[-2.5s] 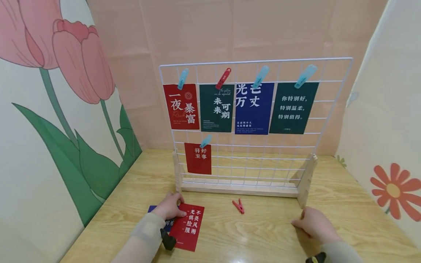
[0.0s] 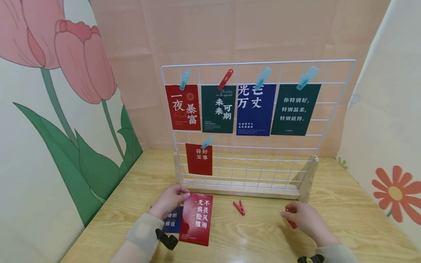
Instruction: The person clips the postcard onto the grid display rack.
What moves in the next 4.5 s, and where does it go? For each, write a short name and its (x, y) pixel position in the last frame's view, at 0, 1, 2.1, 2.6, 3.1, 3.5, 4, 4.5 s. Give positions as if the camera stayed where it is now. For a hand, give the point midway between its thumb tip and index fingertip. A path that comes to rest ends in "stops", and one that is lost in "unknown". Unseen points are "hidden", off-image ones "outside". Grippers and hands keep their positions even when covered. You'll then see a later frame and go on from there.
red postcard with white text: (196, 219) (207, 210) (221, 190) (226, 181) (230, 174) (231, 169) (232, 165) (232, 164)
red clothespin: (291, 219) (270, 204) (258, 180) (255, 170) (253, 160) (251, 153) (247, 146) (243, 144)
left hand: (197, 194) (205, 189) (216, 172) (223, 165) (225, 158) (227, 154) (229, 150) (228, 149)
right hand: (290, 210) (274, 199) (267, 177) (266, 166) (265, 157) (263, 150) (260, 143) (256, 141)

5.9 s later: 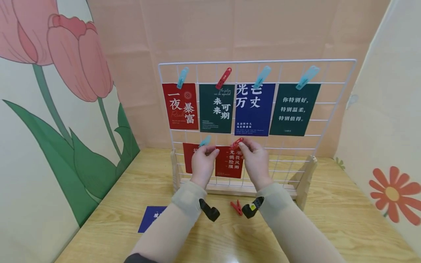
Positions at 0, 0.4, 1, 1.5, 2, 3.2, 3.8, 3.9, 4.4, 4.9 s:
blue postcard with white text: (151, 217) (151, 217) (151, 217) (151, 217) (151, 217) (163, 220) (168, 221) (170, 222) (194, 223) (210, 224)
red clothespin: (237, 208) (237, 208) (237, 208) (237, 208) (237, 208) (235, 204) (237, 204) (238, 203) (247, 207) (264, 210)
left hand: (225, 148) (224, 155) (221, 166) (216, 176) (209, 187) (168, 206) (166, 214) (169, 214) (192, 214) (207, 215)
right hand: (249, 140) (251, 146) (250, 167) (245, 185) (245, 198) (242, 205) (244, 207) (245, 208) (255, 212) (271, 214)

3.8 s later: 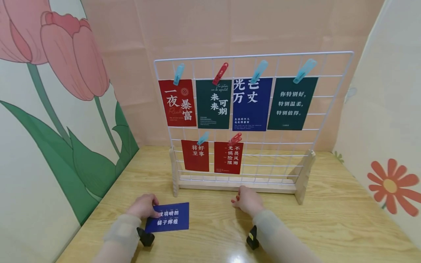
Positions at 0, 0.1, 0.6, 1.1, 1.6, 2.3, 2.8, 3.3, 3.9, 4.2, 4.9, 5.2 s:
blue postcard with white text: (168, 217) (170, 218) (193, 219) (209, 219) (215, 220) (216, 218) (220, 218) (225, 215) (230, 209) (232, 207) (243, 196) (249, 188)
red clothespin: (236, 199) (237, 199) (246, 202) (263, 204) (271, 207) (269, 206) (273, 206) (276, 206) (277, 200) (277, 194) (284, 181) (289, 176)
left hand: (166, 211) (170, 211) (192, 210) (207, 211) (211, 211) (212, 211) (213, 203) (215, 201) (219, 196) (221, 195) (231, 183) (237, 176)
right hand: (243, 202) (244, 203) (254, 207) (270, 208) (279, 211) (276, 210) (278, 208) (280, 201) (284, 194) (284, 189) (293, 176) (299, 171)

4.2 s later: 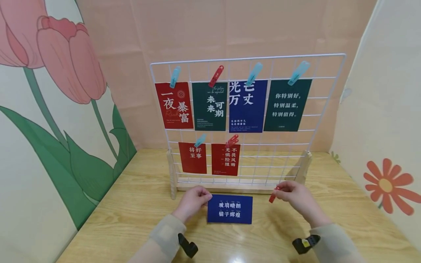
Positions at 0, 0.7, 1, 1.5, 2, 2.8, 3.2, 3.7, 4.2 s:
blue postcard with white text: (230, 209) (240, 197) (246, 190) (255, 177) (262, 171) (266, 160) (268, 158) stops
red clothespin: (274, 195) (280, 182) (285, 177) (288, 170) (291, 162) (293, 147) (291, 141) (286, 141) (284, 141)
left hand: (218, 196) (228, 185) (234, 178) (242, 166) (251, 160) (258, 153) (260, 150) (260, 149) (260, 147)
right hand: (282, 190) (289, 177) (295, 172) (299, 165) (303, 159) (306, 145) (305, 138) (300, 137) (297, 136)

